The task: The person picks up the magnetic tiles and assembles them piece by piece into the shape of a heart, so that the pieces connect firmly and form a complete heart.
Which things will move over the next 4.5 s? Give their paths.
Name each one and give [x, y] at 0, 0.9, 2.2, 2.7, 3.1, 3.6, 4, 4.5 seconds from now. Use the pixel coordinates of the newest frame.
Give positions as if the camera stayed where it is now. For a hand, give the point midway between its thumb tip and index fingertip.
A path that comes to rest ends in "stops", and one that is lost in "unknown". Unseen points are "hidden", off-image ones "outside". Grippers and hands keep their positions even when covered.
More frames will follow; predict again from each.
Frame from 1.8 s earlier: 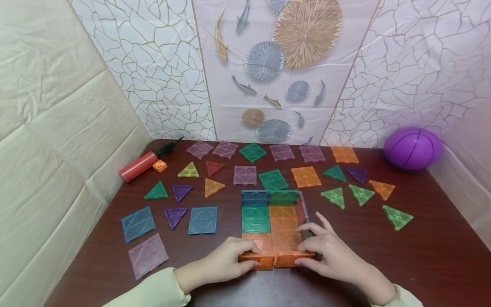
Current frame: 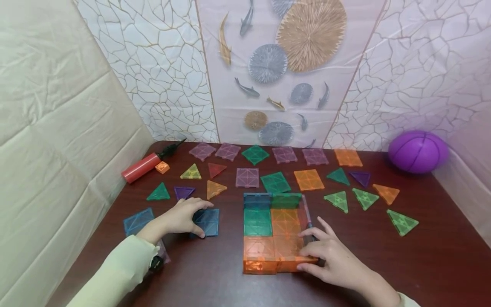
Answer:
orange square tile: [260, 267] [260, 267] [260, 265] [259, 255] stops
blue square tile: [206, 222] [218, 209] [244, 212] [245, 206] stops
pink square tile: [161, 254] [161, 254] [161, 254] [161, 254] [161, 254] [161, 254] [149, 262] [149, 261]
left hand: [216, 219] [222, 205] [252, 208] [252, 203] [211, 214] [162, 236] [163, 246] [163, 249]

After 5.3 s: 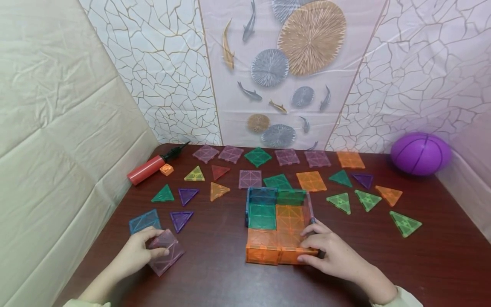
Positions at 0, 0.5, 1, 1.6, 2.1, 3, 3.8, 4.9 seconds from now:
pink square tile: [165, 252] [201, 238] [227, 237] [237, 235] [246, 238] stops
blue square tile: [145, 223] [145, 223] [145, 223] [145, 223] [145, 223] [145, 223] [146, 225] [223, 203]
left hand: [177, 242] [208, 230] [233, 225] [243, 223] [251, 222] [195, 210] [155, 223] [229, 202]

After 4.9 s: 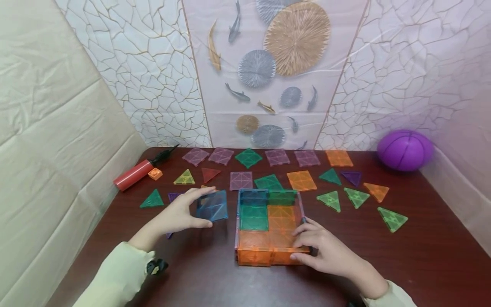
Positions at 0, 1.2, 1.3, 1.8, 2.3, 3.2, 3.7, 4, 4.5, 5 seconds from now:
blue square tile: [212, 206] [253, 202] stops
orange square tile: [302, 181] [302, 181] [302, 181] [302, 181] [302, 181] [300, 180] [301, 169] [292, 188] [283, 202] [283, 202]
left hand: [220, 204] [261, 198] [260, 197] [257, 196] stops
right hand: [295, 254] [294, 254] [294, 253] [303, 194] [302, 175] [302, 179] [301, 172] [292, 190] [284, 205] [283, 205]

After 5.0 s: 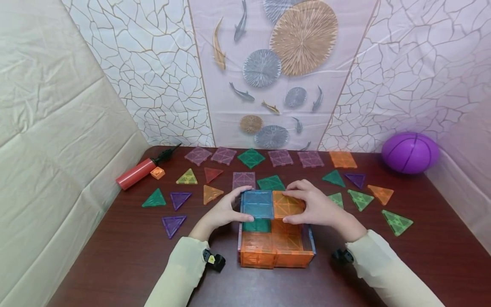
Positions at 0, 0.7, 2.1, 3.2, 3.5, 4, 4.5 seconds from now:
pink square tile: [244, 180] [244, 180] [237, 178] [262, 232] [260, 234] stops
left hand: [258, 199] [251, 171] [240, 178] [267, 231] [264, 233] [262, 234] [256, 214]
right hand: [287, 207] [287, 206] [288, 207] [288, 207] [288, 206] [288, 206] [292, 186]

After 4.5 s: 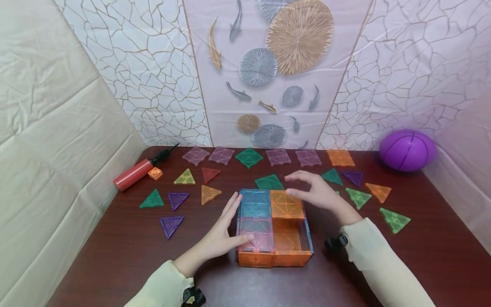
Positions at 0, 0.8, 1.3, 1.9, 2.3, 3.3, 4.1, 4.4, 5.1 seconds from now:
magnetic tile box: [273, 229] [273, 229] [273, 229] [273, 229] [273, 229] [273, 229] [273, 228] [272, 220] [269, 190]
orange square tile: [255, 260] [255, 260] [255, 260] [255, 260] [255, 260] [255, 260] [256, 260] [255, 250] [255, 213]
blue square tile: [255, 203] [255, 203] [255, 203] [255, 203] [255, 203] [255, 203] [254, 203] [254, 196] [254, 170]
orange square tile: [287, 204] [287, 204] [287, 204] [287, 204] [287, 204] [287, 204] [287, 203] [286, 197] [282, 170]
pink square tile: [255, 235] [255, 235] [255, 235] [255, 235] [255, 235] [255, 235] [256, 233] [255, 225] [254, 192]
green square tile: [269, 182] [269, 182] [269, 183] [291, 171] [297, 203] [291, 234] [292, 235] [290, 226] [285, 192]
right hand: [290, 185] [278, 179] [277, 183] [298, 174] [303, 205] [297, 238] [301, 227] [299, 220] [295, 188]

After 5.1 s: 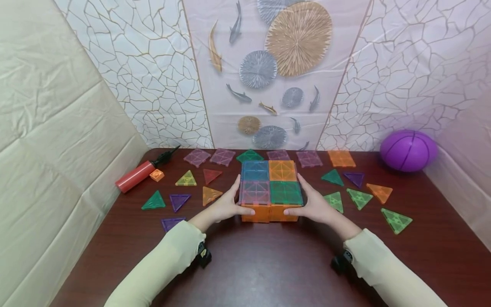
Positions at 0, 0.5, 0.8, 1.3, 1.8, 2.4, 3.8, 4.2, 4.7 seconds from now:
orange triangle tile: [209, 194] [209, 194] [209, 194] [212, 196] [210, 199] [210, 208] [260, 230] [260, 240] [248, 236]
light green triangle tile: [335, 200] [335, 200] [335, 200] [333, 201] [332, 202] [330, 208] [277, 224] [275, 231] [262, 226]
left hand: [252, 190] [242, 189] [222, 190] [215, 194] [218, 199] [215, 205] [270, 226] [272, 230] [259, 227]
right hand: [295, 189] [304, 188] [324, 193] [336, 200] [333, 202] [332, 202] [282, 221] [278, 226] [317, 198]

